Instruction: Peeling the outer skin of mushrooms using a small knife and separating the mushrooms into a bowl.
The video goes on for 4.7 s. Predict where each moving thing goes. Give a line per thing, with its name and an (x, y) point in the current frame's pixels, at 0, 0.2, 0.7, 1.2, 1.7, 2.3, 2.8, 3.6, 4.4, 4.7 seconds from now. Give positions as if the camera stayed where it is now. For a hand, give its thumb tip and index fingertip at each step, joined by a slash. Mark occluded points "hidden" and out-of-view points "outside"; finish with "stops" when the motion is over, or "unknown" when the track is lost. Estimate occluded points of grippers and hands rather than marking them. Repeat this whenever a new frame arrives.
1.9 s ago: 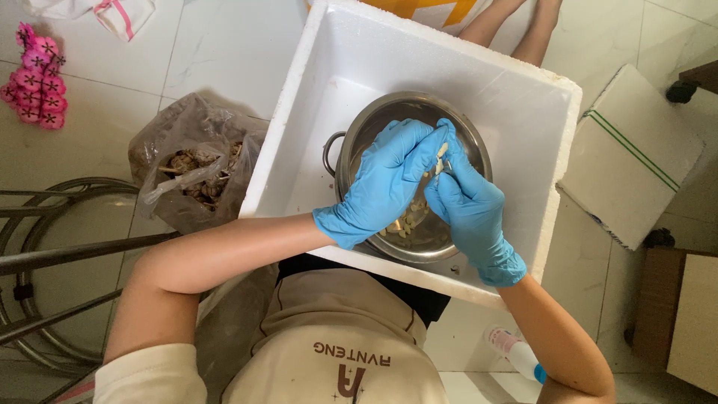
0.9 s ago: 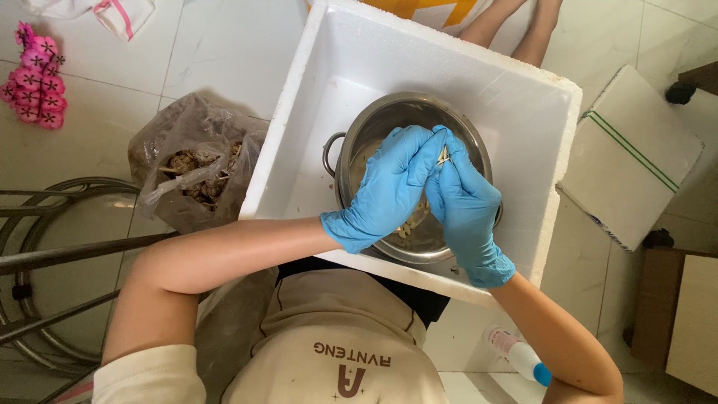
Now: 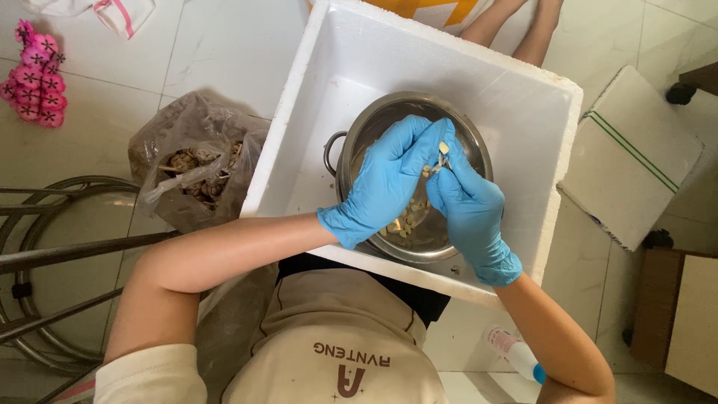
small wooden-handled knife: (440, 167) (443, 164) (454, 163) (450, 164) (458, 159) (461, 159) (463, 160) (469, 154) (471, 180) (437, 193)
peeled garlic clove: (443, 149) (444, 154) (447, 147) (450, 150) (457, 147) (460, 146) (464, 150) (469, 144) (471, 171) hidden
left hand: (439, 142)/(441, 153) (449, 143)/(449, 141) (440, 136)/(446, 128) (427, 149)/(444, 123) (433, 161)/(449, 138) (435, 161)/(449, 128) (436, 162)/(456, 138) (449, 159)/(454, 140) (424, 196)/(430, 184) (409, 164)/(398, 158)
right hand: (443, 179)/(441, 148) (446, 177)/(446, 136) (455, 174)/(462, 123) (450, 173)/(452, 147) (458, 167)/(460, 126) (458, 172)/(466, 124) (455, 171)/(466, 129) (473, 156)/(470, 120) (469, 193)/(468, 160) (448, 199)/(446, 205)

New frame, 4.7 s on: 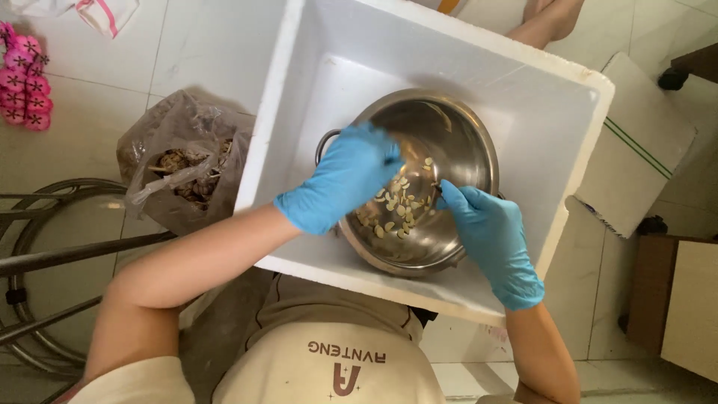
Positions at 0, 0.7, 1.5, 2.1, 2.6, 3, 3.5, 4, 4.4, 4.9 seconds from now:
small wooden-handled knife: (439, 189) (438, 180) (470, 186) (481, 186) (491, 186) (574, 180) (562, 175) (536, 176) (516, 176) (503, 171)
stainless steel bowl: (416, 182) (413, 173) (417, 156) (421, 145) (420, 112) (403, 78) (140, 30) (213, 41) (231, 49) (242, 65)
left hand: (409, 158)/(397, 152) (374, 131)/(376, 94) (365, 110)/(365, 95) (355, 105)/(354, 89) (342, 74)/(339, 52) (261, 34)/(250, 21) (66, 31)/(52, 29) (181, 79)/(172, 77) (204, 92)/(198, 92) (245, 23)/outside
right hand: (450, 195)/(448, 201) (442, 191)/(452, 204) (458, 182)/(465, 196) (464, 182)/(473, 211) (469, 177)/(480, 177) (557, 176)/(579, 144) (543, 170)/(559, 143) (516, 173)/(520, 150) (490, 171)/(498, 161) (485, 169)/(478, 156)

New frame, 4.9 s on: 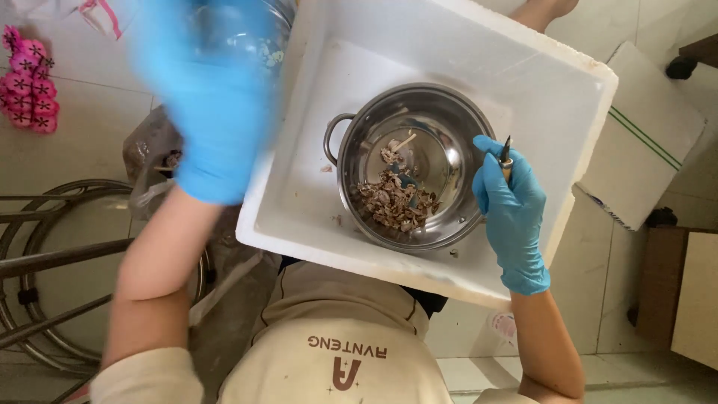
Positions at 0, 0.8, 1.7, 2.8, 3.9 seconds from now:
small wooden-handled knife: (506, 162) (508, 161) (513, 211) (510, 195) (509, 197)
unpeeled garlic clove: (390, 151) (454, 137) (504, 189) (477, 185) (485, 196)
left hand: (250, 13)/outside (470, 146)/(473, 129) (496, 190)/(501, 176) (469, 199)/(505, 163) (480, 184)/(475, 198)
right hand: (488, 159)/(481, 147) (494, 157)/(493, 143) (487, 177)/(490, 191) (480, 189)/(474, 192) (485, 191)/(478, 199)

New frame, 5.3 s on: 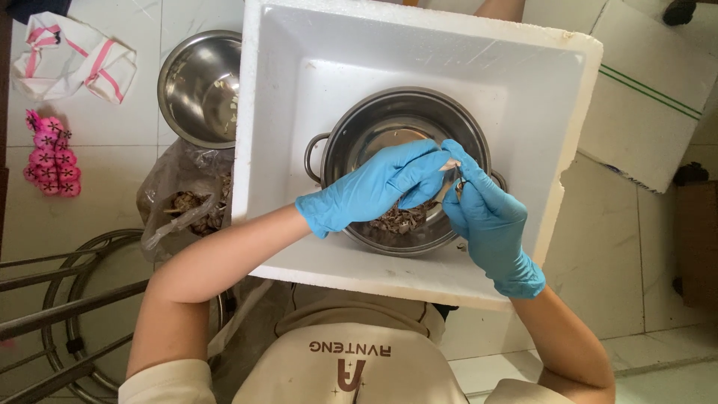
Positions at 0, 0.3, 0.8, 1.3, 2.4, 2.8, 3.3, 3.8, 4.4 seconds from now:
small wooden-handled knife: (460, 184) (461, 189) (464, 188) (458, 183) (461, 164) (443, 177) (445, 184) (448, 183) (454, 171)
unpeeled garlic clove: (450, 165) (448, 168) (447, 166) (444, 168) (430, 150) (433, 164) (437, 169) (435, 162) (451, 156)
left hand: (430, 153)/(427, 190) (432, 157)/(450, 185) (420, 159)/(451, 173) (416, 164)/(452, 166) (408, 145)/(440, 159) (418, 142)/(432, 182) (420, 156)/(440, 179) (435, 147)/(412, 187) (445, 168)/(457, 134)
right hand: (452, 198)/(456, 157) (465, 187)/(448, 156) (463, 193)/(458, 157) (457, 193)/(454, 160) (454, 177)/(467, 136) (438, 194)/(436, 157) (449, 193)/(442, 163) (453, 187)/(440, 154) (455, 186)/(458, 151)

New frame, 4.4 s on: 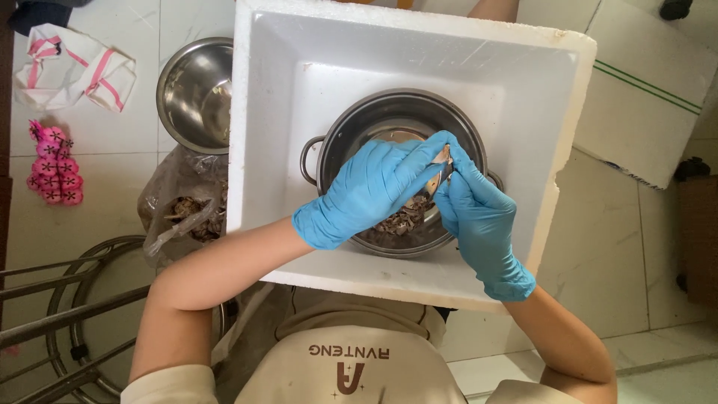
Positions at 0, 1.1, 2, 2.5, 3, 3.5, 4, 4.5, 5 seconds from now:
unpeeled garlic clove: (441, 156) (442, 143) (445, 148) (441, 140) (440, 143) (436, 145) stops
left hand: (436, 168)/(445, 134) (433, 155)/(440, 132) (420, 170)/(432, 142) (436, 154)/(439, 134) (442, 157)/(440, 133) (439, 159)/(440, 135) (437, 157)/(438, 133) (439, 158)/(435, 136) (434, 161)/(433, 136)
right hand: (448, 186)/(450, 151) (455, 174)/(441, 145) (447, 178)/(447, 141) (446, 176)/(445, 139) (447, 176)/(449, 146) (438, 175)/(440, 138) (439, 178)/(447, 147) (434, 176)/(442, 140) (434, 177)/(443, 141)

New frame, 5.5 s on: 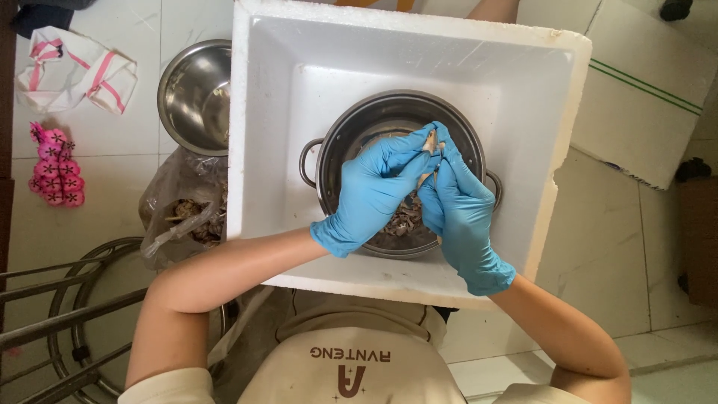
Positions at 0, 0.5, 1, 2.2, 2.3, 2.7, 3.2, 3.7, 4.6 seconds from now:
unpeeled garlic clove: (431, 143) (434, 146) (433, 142) (436, 140) (436, 137) (420, 133) (417, 131) (414, 139) (413, 151)
left hand: (436, 154)/(436, 130) (436, 163)/(435, 140) (438, 154)/(436, 131) (434, 154)/(435, 131) (433, 152)/(435, 130) (418, 145)/(413, 119) (417, 147)/(413, 123) (408, 149)/(407, 124) (410, 167)/(412, 151)
right hand: (437, 174)/(438, 140) (430, 176)/(443, 137) (435, 177)/(453, 143) (443, 169)/(443, 136) (447, 165)/(448, 133) (438, 153)/(433, 111) (430, 152)/(427, 111) (448, 155)/(426, 137) (432, 171)/(413, 144)

